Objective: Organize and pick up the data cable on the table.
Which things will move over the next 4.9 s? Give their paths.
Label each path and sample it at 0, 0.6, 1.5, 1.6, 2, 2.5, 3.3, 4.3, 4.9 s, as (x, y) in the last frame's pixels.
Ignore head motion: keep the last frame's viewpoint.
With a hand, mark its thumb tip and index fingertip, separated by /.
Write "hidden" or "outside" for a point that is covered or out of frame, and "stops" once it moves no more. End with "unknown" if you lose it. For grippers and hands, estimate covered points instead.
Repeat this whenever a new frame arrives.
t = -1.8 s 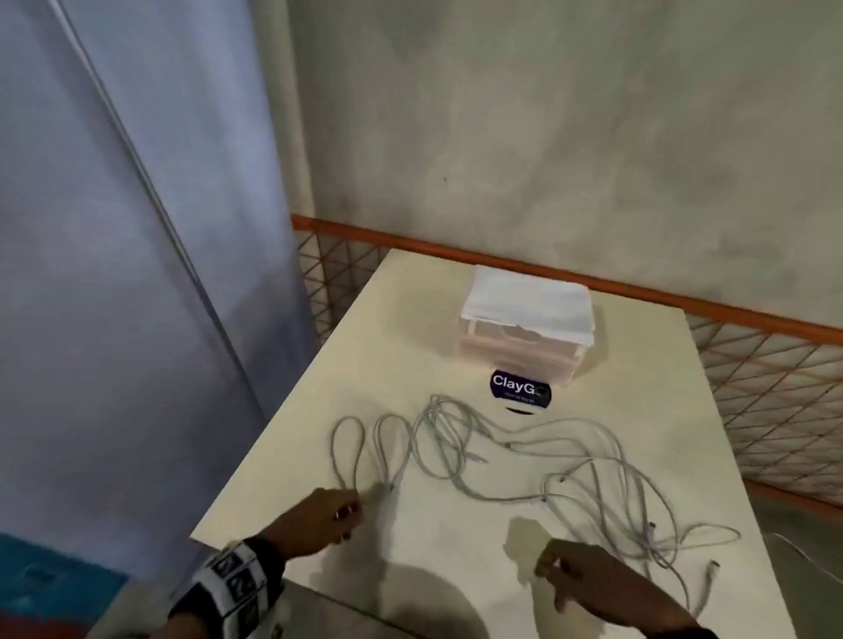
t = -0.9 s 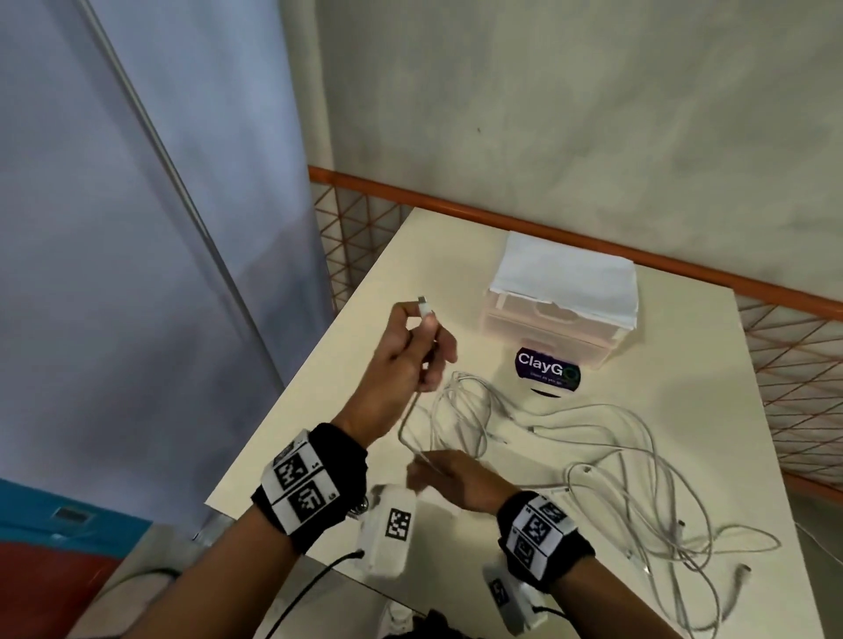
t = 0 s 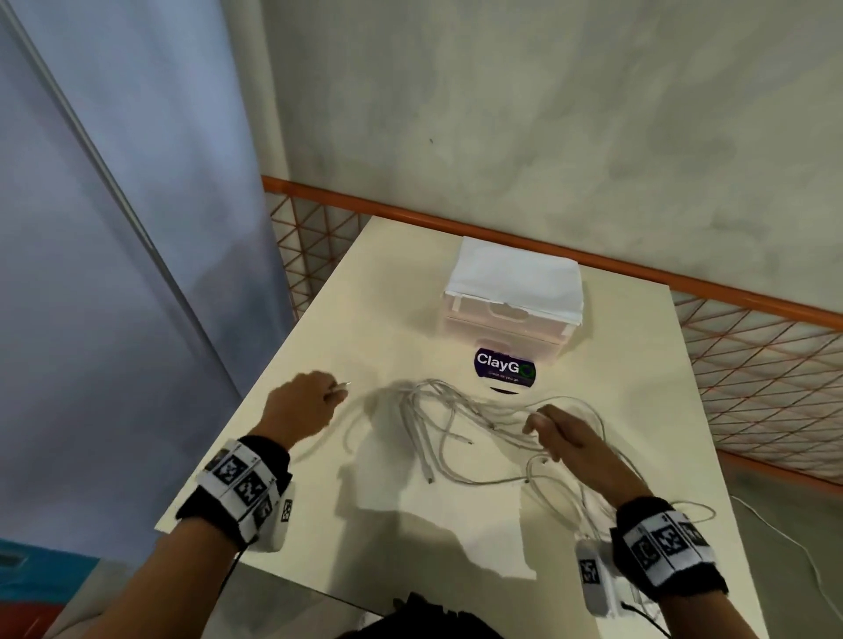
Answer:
bunch of white data cables: (507, 432) (537, 462) (535, 471) (532, 469) (463, 463) (545, 450) (501, 452) (528, 443) (543, 457)
left hand: (341, 388)/(335, 402) (389, 354)/(383, 380) (384, 454)/(385, 470) (377, 444)/(379, 460) (410, 379)/(418, 389) (416, 326)/(423, 346) (460, 361)/(447, 373) (428, 305)/(430, 326) (406, 375)/(409, 386)
right hand: (534, 415)/(529, 438) (569, 370)/(586, 391) (414, 473)/(424, 449) (425, 461)/(431, 447) (431, 391)/(435, 393) (428, 396)/(409, 438) (492, 389)/(512, 387) (543, 401)/(555, 423) (624, 315)/(616, 341)

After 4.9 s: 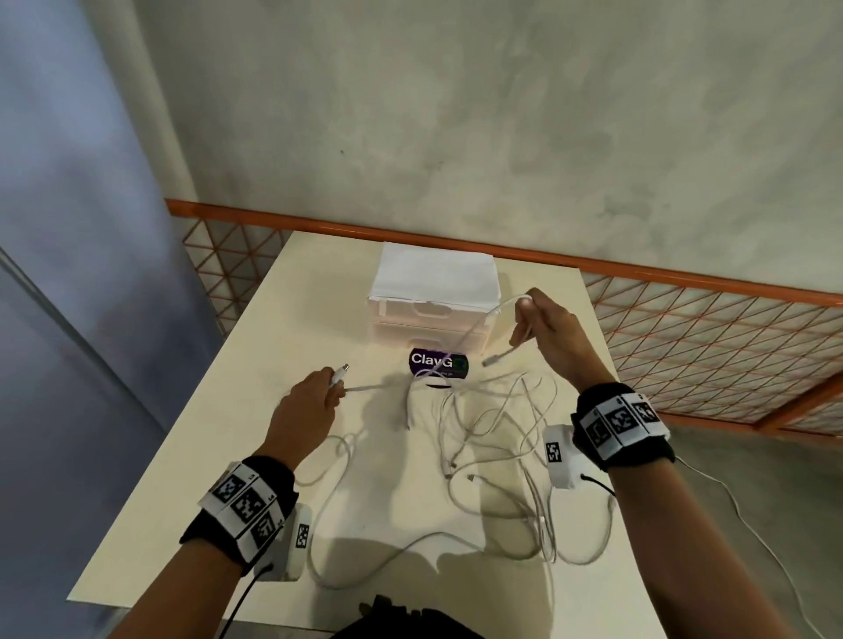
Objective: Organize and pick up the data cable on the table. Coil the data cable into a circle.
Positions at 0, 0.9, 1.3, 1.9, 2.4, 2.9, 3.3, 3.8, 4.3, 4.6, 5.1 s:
bunch of white data cables: (474, 441) (460, 463) (426, 487) (442, 469) (435, 469) (452, 478) (454, 475) (467, 469) (460, 468) (464, 468) (467, 473)
left hand: (333, 384)/(337, 394) (334, 437)/(327, 467) (345, 438)/(340, 468) (356, 396)/(357, 411) (385, 343)/(392, 369) (395, 383)/(383, 376) (340, 328)/(342, 349) (419, 376)/(423, 371) (341, 347)/(342, 366) (366, 409)/(357, 423) (360, 457)/(345, 468)
right hand: (523, 297)/(520, 322) (528, 554)/(521, 545) (425, 444)/(420, 433) (427, 396)/(421, 395) (394, 381)/(385, 394) (448, 393)/(462, 417) (466, 399)/(476, 419) (441, 390)/(434, 408) (500, 411)/(497, 424) (536, 362)/(527, 367) (540, 389)/(529, 396)

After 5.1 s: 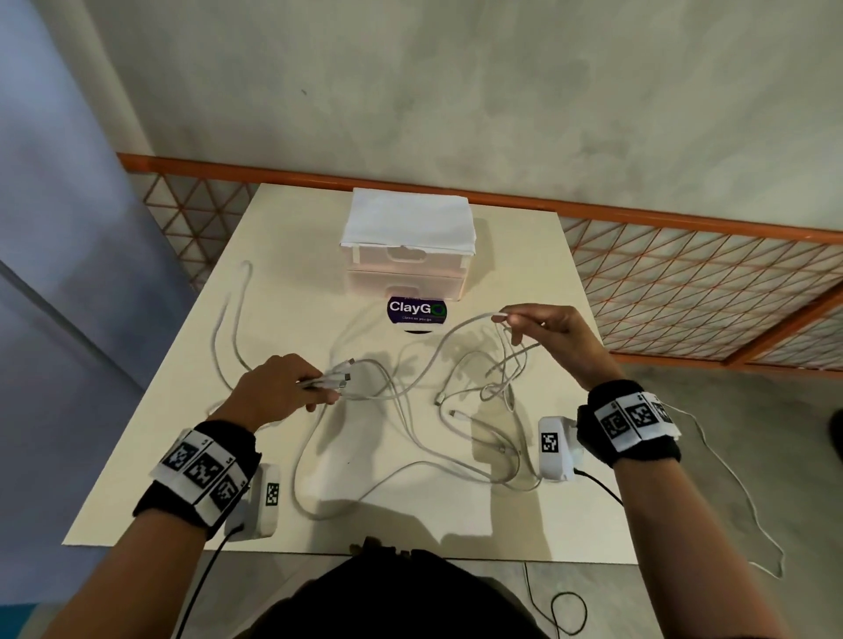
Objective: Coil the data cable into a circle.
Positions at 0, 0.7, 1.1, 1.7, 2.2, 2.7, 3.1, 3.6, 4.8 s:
bunch of white data cables: (441, 402) (447, 402) (444, 408) (416, 419) (407, 397) (401, 410) (413, 411) (414, 413) (420, 405)
left hand: (339, 396)/(324, 407) (365, 405)/(356, 418) (353, 464)/(342, 466) (335, 352)/(338, 369) (333, 325)/(340, 340) (336, 280)/(347, 296) (293, 290)/(301, 307) (310, 297)/(297, 315) (289, 302)/(288, 315)
right hand: (510, 318)/(498, 324) (540, 306)/(529, 312) (524, 445)/(527, 458) (428, 350)/(402, 332) (378, 326)/(374, 324) (364, 328)/(345, 345) (414, 375)/(416, 386) (414, 348)/(421, 373) (489, 314)/(480, 322)

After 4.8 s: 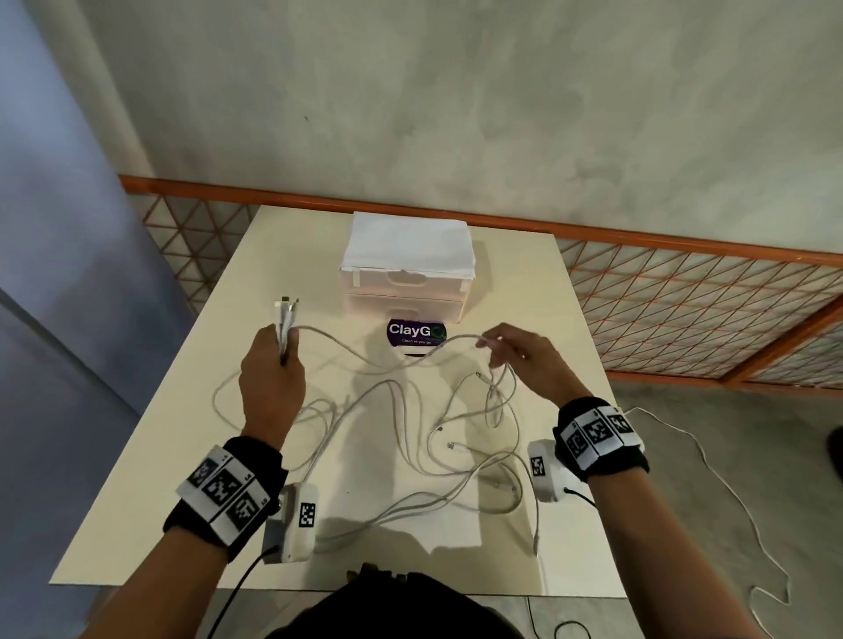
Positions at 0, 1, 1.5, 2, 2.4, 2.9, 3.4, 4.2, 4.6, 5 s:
bunch of white data cables: (421, 435) (435, 444) (415, 452) (417, 427) (416, 414) (399, 428) (402, 414) (409, 395) (410, 378) (403, 386)
left hand: (290, 330)/(289, 343) (386, 456)/(386, 458) (384, 425)/(373, 455) (376, 390)/(365, 428) (408, 330)/(429, 335) (361, 296)/(374, 327) (306, 256)/(327, 285) (362, 291)/(363, 321) (348, 330)/(350, 353) (300, 332)/(292, 358)
right hand: (491, 341)/(482, 348) (535, 425)/(511, 426) (483, 432)/(476, 427) (503, 323)/(501, 318) (421, 301)/(433, 298) (418, 401)/(435, 421) (460, 396)/(456, 415) (443, 381)/(457, 375) (478, 289)/(465, 297) (523, 329)/(510, 333)

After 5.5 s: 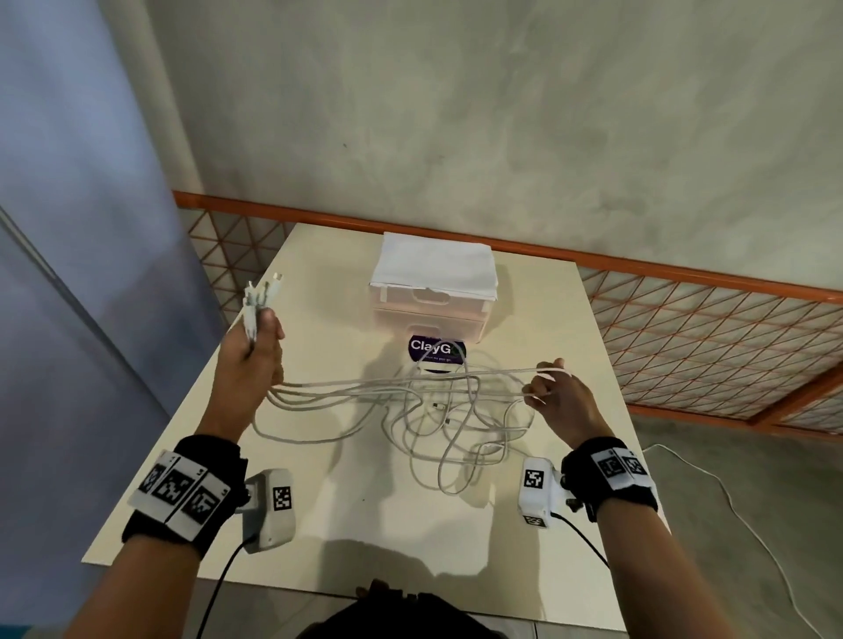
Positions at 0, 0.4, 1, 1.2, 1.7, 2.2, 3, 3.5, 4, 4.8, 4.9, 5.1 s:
bunch of white data cables: (421, 402) (414, 413) (416, 433) (414, 441) (375, 465) (375, 453) (382, 438) (399, 440) (403, 435) (402, 436) (397, 434) (395, 431)
left hand: (268, 309)/(280, 339) (283, 315)/(297, 346) (252, 320)/(267, 352) (246, 325)/(254, 359) (264, 383)/(248, 414) (339, 331)/(316, 359) (291, 298)/(310, 308) (392, 342)/(381, 328) (317, 297)/(323, 316) (331, 326)/(321, 336) (334, 324)/(324, 333) (333, 310)/(352, 327)
right hand: (544, 366)/(542, 372) (535, 369)/(526, 381) (542, 433)/(542, 430) (527, 496)/(531, 495) (416, 436)/(417, 417) (363, 364)/(366, 362) (391, 389)/(418, 398) (433, 349)/(441, 371) (474, 377)/(502, 388) (540, 329)/(526, 333) (534, 376)/(520, 374) (494, 379)/(482, 368)

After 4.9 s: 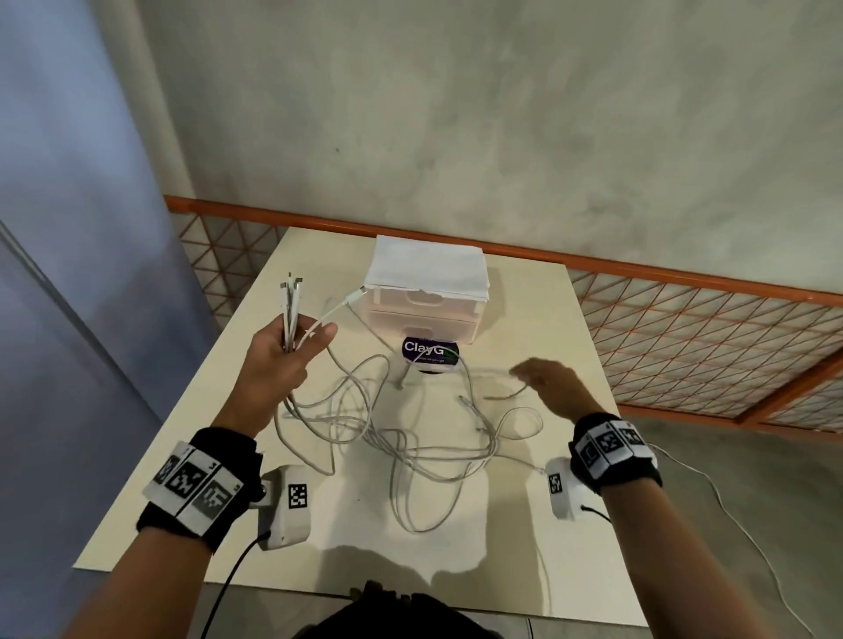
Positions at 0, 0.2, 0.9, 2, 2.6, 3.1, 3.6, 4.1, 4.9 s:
bunch of white data cables: (393, 432) (390, 427) (361, 394) (423, 356) (400, 255) (398, 247) (377, 263) (363, 241) (403, 394)
left hand: (329, 324)/(319, 332) (329, 309)/(347, 326) (224, 244)/(255, 281) (408, 360)/(409, 355) (353, 192)/(348, 223) (364, 166)/(369, 196) (359, 197)/(366, 216) (286, 217)/(295, 221) (393, 318)/(389, 324)
right hand: (526, 374)/(512, 373) (486, 378)/(475, 367) (403, 435)/(425, 448) (417, 350)/(432, 360) (477, 341)/(478, 343) (448, 360)/(446, 310) (394, 356)/(404, 369) (504, 301)/(513, 328) (475, 388)/(470, 372)

